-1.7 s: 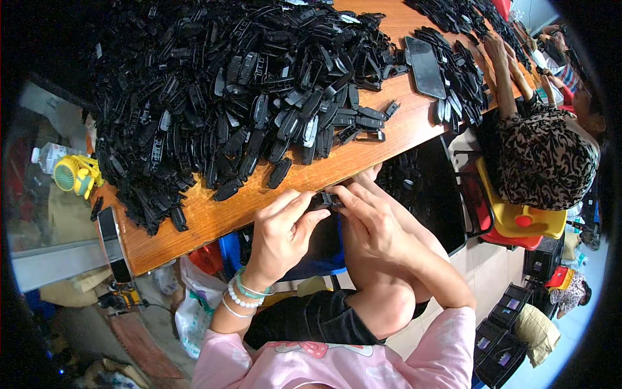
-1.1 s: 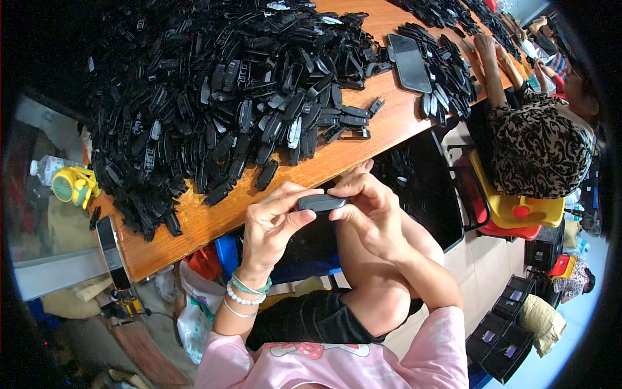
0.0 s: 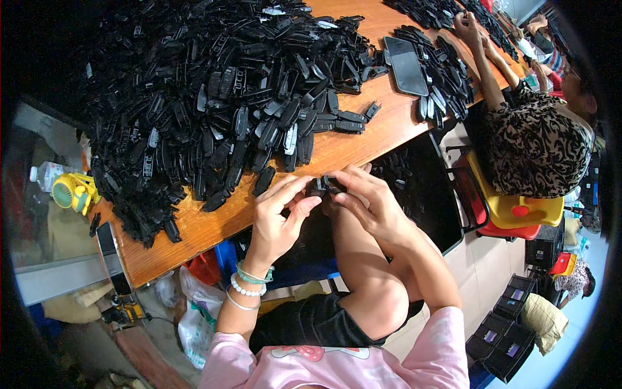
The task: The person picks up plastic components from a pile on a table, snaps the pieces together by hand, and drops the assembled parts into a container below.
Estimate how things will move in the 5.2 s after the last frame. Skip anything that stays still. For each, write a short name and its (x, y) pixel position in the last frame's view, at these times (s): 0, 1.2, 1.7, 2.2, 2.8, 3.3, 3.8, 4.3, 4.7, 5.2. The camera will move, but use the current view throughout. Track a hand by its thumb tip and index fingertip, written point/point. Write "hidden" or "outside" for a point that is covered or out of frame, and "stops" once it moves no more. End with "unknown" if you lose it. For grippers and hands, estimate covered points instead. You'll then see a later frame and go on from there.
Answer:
black plastic clip: (324, 186) (319, 200) (316, 202) (323, 201) hidden hidden hidden hidden hidden hidden
left hand: (313, 198)/(307, 182) (312, 210)/(306, 194) (311, 211)/(305, 195) (315, 198)/(327, 192) (373, 140)/(375, 122) (380, 145)/(383, 120) (364, 158)/(365, 136) (340, 169)/(347, 157) (349, 169)/(353, 155) (348, 166)/(358, 148)
right hand: (336, 200)/(329, 174) (332, 214)/(324, 183) (325, 221)/(317, 189) (330, 210)/(337, 192) (387, 93)/(381, 88) (341, 15)/(337, 16) (325, 32)/(319, 33) (335, 43)/(334, 52) (359, 43)/(354, 53) (383, 93)/(371, 87)

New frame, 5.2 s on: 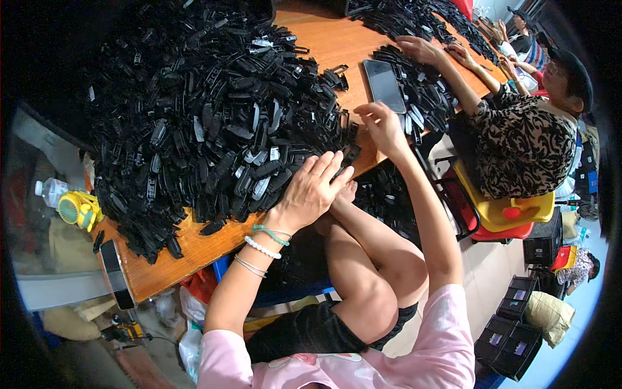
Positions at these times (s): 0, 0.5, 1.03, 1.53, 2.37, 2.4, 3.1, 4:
black plastic clip base: hidden hidden hidden (348, 82) (313, 222) (314, 223) (301, 245) (310, 239)
black plastic clip lever: hidden (361, 117) (383, 135) (385, 125) (328, 215) (327, 217) (310, 242) (314, 235)
left hand: (337, 185)/(346, 169) (335, 192)/(350, 172) (367, 130)/(363, 131) (355, 92)/(346, 78) (308, 236)/(312, 222) (310, 240)/(312, 226) (304, 251)/(297, 233) (308, 243)/(307, 226)
right hand: (368, 115)/(356, 110) (372, 118)/(372, 113) (381, 139)/(386, 132) (387, 138)/(391, 127) (326, 220)/(313, 200) (323, 225)/(310, 204) (321, 254)/(304, 235) (317, 246)/(318, 226)

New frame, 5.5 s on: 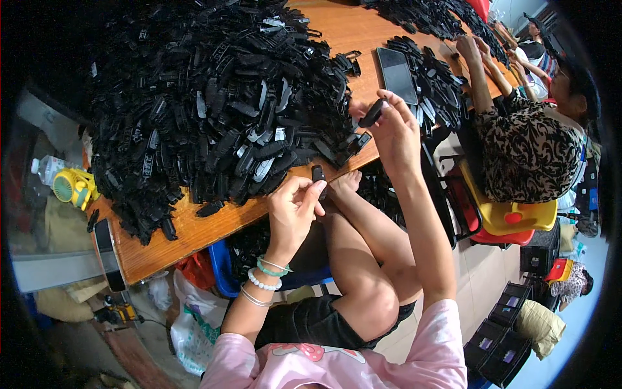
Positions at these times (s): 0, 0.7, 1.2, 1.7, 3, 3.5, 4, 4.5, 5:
black plastic clip base: (318, 176) (321, 214) (329, 216) hidden hidden hidden hidden hidden hidden
black plastic clip lever: (371, 114) (332, 214) (332, 219) hidden hidden hidden hidden hidden hidden
black plastic clip base: hidden (325, 151) (325, 151) hidden (321, 203) (325, 211) (331, 211) hidden hidden
black plastic clip lever: hidden hidden hidden hidden (348, 193) (337, 211) (334, 214) hidden hidden
black plastic clip base: hidden hidden hidden hidden (364, 142) (364, 142) (364, 142) (369, 139) (336, 177)
left hand: (322, 187)/(316, 187) (323, 219)/(316, 205) (320, 225)/(321, 206) (344, 165)/(337, 152) (329, 219)/(323, 183) (328, 219)/(323, 203) (323, 213)/(325, 195) (370, 155)/(366, 145) (336, 181)/(334, 162)
right hand: (383, 99)/(377, 90) (336, 228)/(331, 201) (330, 227)/(333, 199) (329, 225)/(330, 210) (346, 198)/(337, 176) (340, 224)/(334, 197) (335, 222)/(335, 202) (331, 230)/(329, 217) (367, 158)/(363, 142)

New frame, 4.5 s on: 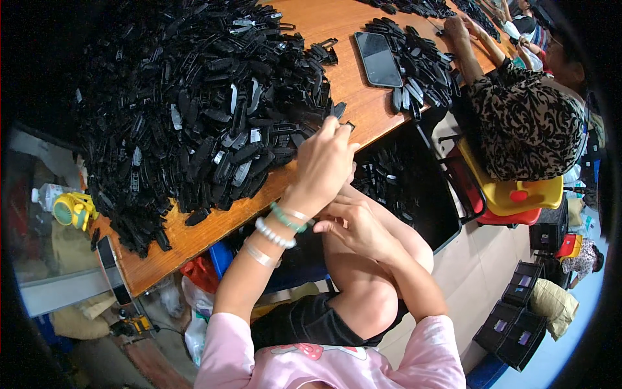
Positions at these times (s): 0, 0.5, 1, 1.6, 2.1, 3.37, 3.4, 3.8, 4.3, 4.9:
black plastic clip base: (349, 126) (314, 172) (289, 199) (295, 192) (297, 193) (292, 212) (292, 212) hidden hidden hidden
curved black plastic clip lever: hidden hidden (328, 147) (315, 163) (311, 155) (311, 155) (311, 155) (311, 155) (318, 166) (295, 207)
black plastic clip base: hidden hidden hidden hidden hidden hidden hidden hidden (260, 211) (280, 214)
left hand: (351, 143)/(346, 134) (315, 176)/(311, 156) (297, 201)/(299, 192) (295, 194)/(303, 193) (294, 200)/(296, 193) (290, 221)/(291, 201) (291, 223)/(291, 202) (240, 156)/(236, 143) (244, 206)/(259, 195) (281, 225)/(273, 207)
right hand: (316, 227)/(314, 214) (348, 147)/(341, 131) (327, 155)/(338, 143) (324, 164)/(318, 152) (314, 197)/(302, 180) (299, 221)/(301, 201) (299, 223)/(301, 202) (323, 162)/(318, 142) (318, 180)/(325, 152) (306, 209)/(291, 175)

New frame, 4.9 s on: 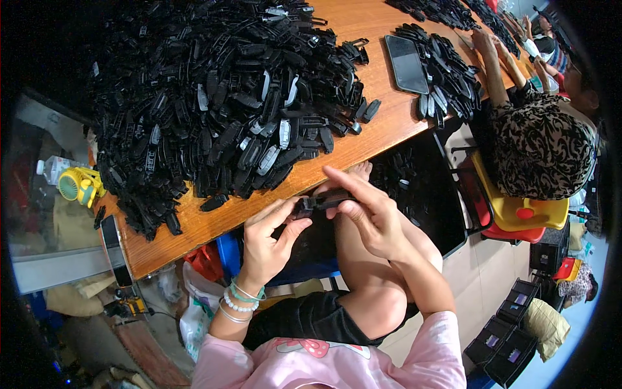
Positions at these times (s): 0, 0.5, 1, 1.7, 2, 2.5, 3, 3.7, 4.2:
curved black plastic clip lever: (330, 201) (304, 202) (314, 213) hidden hidden hidden hidden hidden hidden
black plastic clip base: hidden hidden hidden hidden (309, 196) (309, 214) (309, 213) (327, 215) hidden
black plastic clip lever: hidden hidden hidden hidden (375, 142) (337, 211) (325, 212) (332, 218) hidden
left hand: (305, 218)/(298, 199) (310, 209)/(300, 192) (308, 220)/(304, 199) (292, 163)/(285, 153) (309, 207)/(299, 191) (313, 225)/(307, 207) (310, 221)/(303, 204) (326, 225)/(328, 206) (303, 160)/(300, 157)
right hand: (335, 204)/(323, 169) (315, 219)/(307, 190) (316, 222)/(320, 207) (375, 88)/(370, 82) (373, 150)/(365, 121) (334, 223)/(328, 196) (332, 225)/(322, 198) (335, 225)/(338, 212) (372, 111)/(363, 105)

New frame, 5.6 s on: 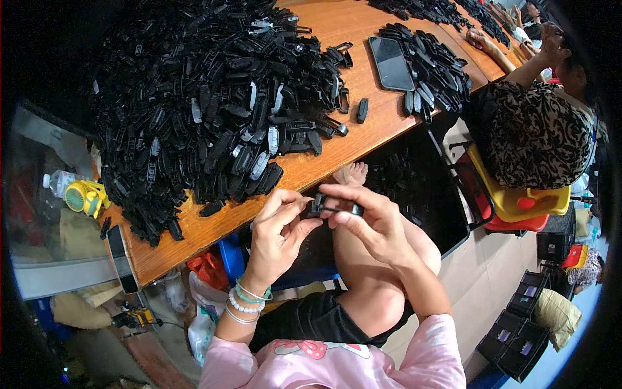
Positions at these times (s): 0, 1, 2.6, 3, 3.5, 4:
black plastic clip lever: (338, 206) (313, 221) hidden hidden hidden hidden
black plastic clip base: hidden hidden (301, 204) (300, 207) (291, 211) (281, 218)
black plastic clip lever: hidden hidden (321, 171) (314, 199) (295, 166) (291, 161)
left hand: (317, 218)/(309, 201) (307, 227)/(306, 207) (295, 213)/(297, 200) (300, 218)/(298, 204) (288, 214)/(295, 209) (280, 222)/(286, 219)
right hand: (332, 216)/(322, 187) (316, 231)/(316, 206) (332, 184)/(325, 160) (320, 210)/(317, 181) (310, 177)/(296, 154) (318, 223)/(296, 199)

